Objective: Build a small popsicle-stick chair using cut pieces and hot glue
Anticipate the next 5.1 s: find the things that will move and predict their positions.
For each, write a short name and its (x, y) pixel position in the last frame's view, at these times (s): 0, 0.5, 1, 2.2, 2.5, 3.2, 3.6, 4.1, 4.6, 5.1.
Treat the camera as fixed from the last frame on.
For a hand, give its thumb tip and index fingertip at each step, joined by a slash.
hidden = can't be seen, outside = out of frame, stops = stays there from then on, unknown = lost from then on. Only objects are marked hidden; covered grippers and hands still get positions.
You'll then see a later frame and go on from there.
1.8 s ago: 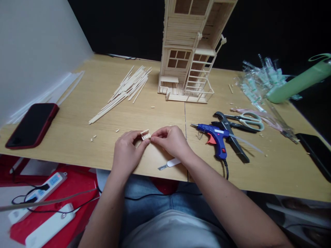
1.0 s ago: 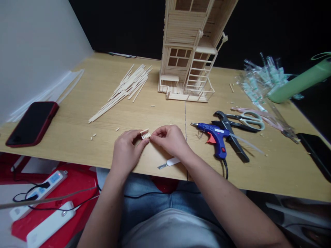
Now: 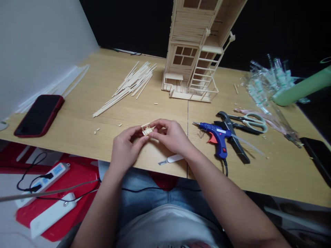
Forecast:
small wooden stick chair: (147, 130) (154, 138) (171, 141) (180, 149) (182, 151) (179, 148) (177, 150) (172, 151) (168, 146) (186, 163)
left hand: (149, 136)/(146, 128) (149, 139)/(152, 133) (172, 144)/(164, 142) (179, 149)/(172, 147) (182, 153)/(176, 150) (180, 160)/(172, 143) (172, 161)/(166, 145) (169, 159)/(165, 147) (167, 155)/(161, 143) (183, 160)/(190, 156)
right hand: (148, 135)/(147, 129) (156, 143)/(156, 137) (181, 148)/(176, 151) (188, 151)/(186, 144) (185, 157)/(186, 138) (178, 156)/(188, 138) (176, 158)/(188, 142) (173, 160)/(183, 143) (178, 159)/(191, 136) (209, 146)/(205, 141)

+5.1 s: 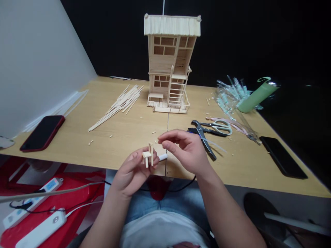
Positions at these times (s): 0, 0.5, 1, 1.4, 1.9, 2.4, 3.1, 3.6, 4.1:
small wooden stick chair: (148, 156) (147, 157) (156, 98) (154, 103) (154, 103) (154, 102) (159, 98) (155, 104) (156, 104)
left hand: (144, 152)/(154, 152) (144, 146)/(155, 154) (135, 128)/(135, 131) (138, 134)/(138, 135) (136, 135)/(139, 136) stops
right hand: (161, 143)/(159, 140) (154, 142)/(145, 147) (160, 91)/(158, 95) (152, 100)/(155, 97) (152, 100)/(155, 98) (155, 96)/(155, 98) (160, 86)/(161, 90) (151, 97)/(153, 94) (152, 98)/(154, 95)

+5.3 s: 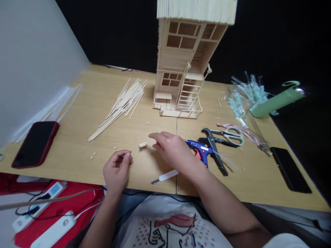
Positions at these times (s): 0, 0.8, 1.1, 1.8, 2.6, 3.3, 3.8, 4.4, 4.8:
short cut wooden piece: (162, 142) (162, 142) hidden hidden (154, 168) (145, 144) (147, 148) (143, 156) (153, 157)
left hand: (129, 153)/(129, 155) (163, 161)/(160, 163) (164, 143)/(162, 140) (153, 163)/(154, 165) (155, 172)/(150, 166) (142, 151)/(139, 141) (148, 154)/(146, 151) (147, 161)/(147, 158) (157, 161)/(156, 159)
right hand: (154, 143)/(149, 138) (159, 184)/(164, 186) (161, 192)/(165, 191) (167, 196)/(166, 201) (158, 171)/(155, 174) (149, 147)/(148, 147) (148, 150)/(147, 152) (239, 143)/(236, 138) (242, 137)/(239, 133)

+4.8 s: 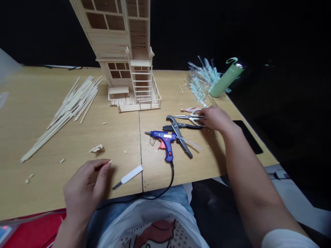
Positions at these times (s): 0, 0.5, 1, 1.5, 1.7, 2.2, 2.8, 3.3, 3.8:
white-handled scissors: (193, 118) (181, 137) (162, 164) (131, 210) (130, 207) (110, 192) (109, 183) stops
short cut wooden piece: (110, 162) (111, 165) (97, 173) (103, 173) (104, 172) (95, 160) (96, 155) hidden hidden
left hand: (108, 166)/(108, 163) (108, 169)/(110, 168) (93, 177)/(95, 177) (97, 176)/(100, 178) (96, 175)/(97, 175) (99, 160)/(95, 144) (99, 156)/(100, 146) stops

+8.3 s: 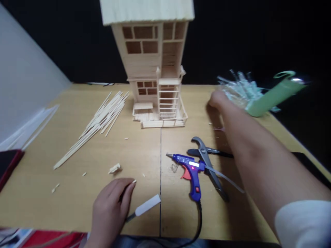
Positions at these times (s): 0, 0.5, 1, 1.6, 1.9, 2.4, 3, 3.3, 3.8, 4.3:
white-handled scissors: hidden hidden (279, 209) (279, 209) (279, 209) (278, 191) (276, 176) (270, 165) (268, 172) outside
short cut wooden piece: (134, 181) (133, 188) (109, 183) (117, 185) (113, 187) (113, 189) (114, 191) (114, 191) (114, 194) (119, 203)
short cut wooden piece: hidden hidden (125, 173) (132, 181) (135, 185) stops
left hand: (134, 186)/(134, 184) (128, 193)/(130, 192) (109, 187)/(108, 179) (116, 187)/(117, 184) (110, 192)/(111, 189) unknown
right hand: (204, 96)/(208, 92) (186, 132)/(184, 134) (126, 176)/(124, 176) (120, 184)/(121, 182) (141, 175)/(139, 171) (245, 168)/(244, 170) (262, 155)/(263, 154) (266, 172)/(273, 167) (272, 178)/(283, 186) outside

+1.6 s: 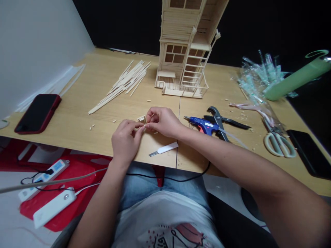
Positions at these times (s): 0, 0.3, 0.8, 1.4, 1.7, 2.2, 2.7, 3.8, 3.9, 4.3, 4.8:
white-handled scissors: (277, 141) (277, 141) (278, 138) (279, 135) (274, 133) (271, 139) (228, 172) (168, 173) (168, 160) (161, 145) (158, 141)
short cut wooden piece: (144, 126) (141, 127) (141, 129) (140, 131) (141, 131) (141, 132) (150, 132) (148, 136) (150, 130) (146, 123) hidden
right hand: (146, 127)/(148, 124) (166, 119)/(165, 114) (253, 129)/(251, 131) (270, 123)/(270, 124) (268, 140)/(275, 138) (272, 146)/(279, 152) (236, 184)/(212, 173) (164, 185)/(167, 179) (162, 171)/(167, 172) (154, 151)/(161, 157) (149, 145)/(157, 152)

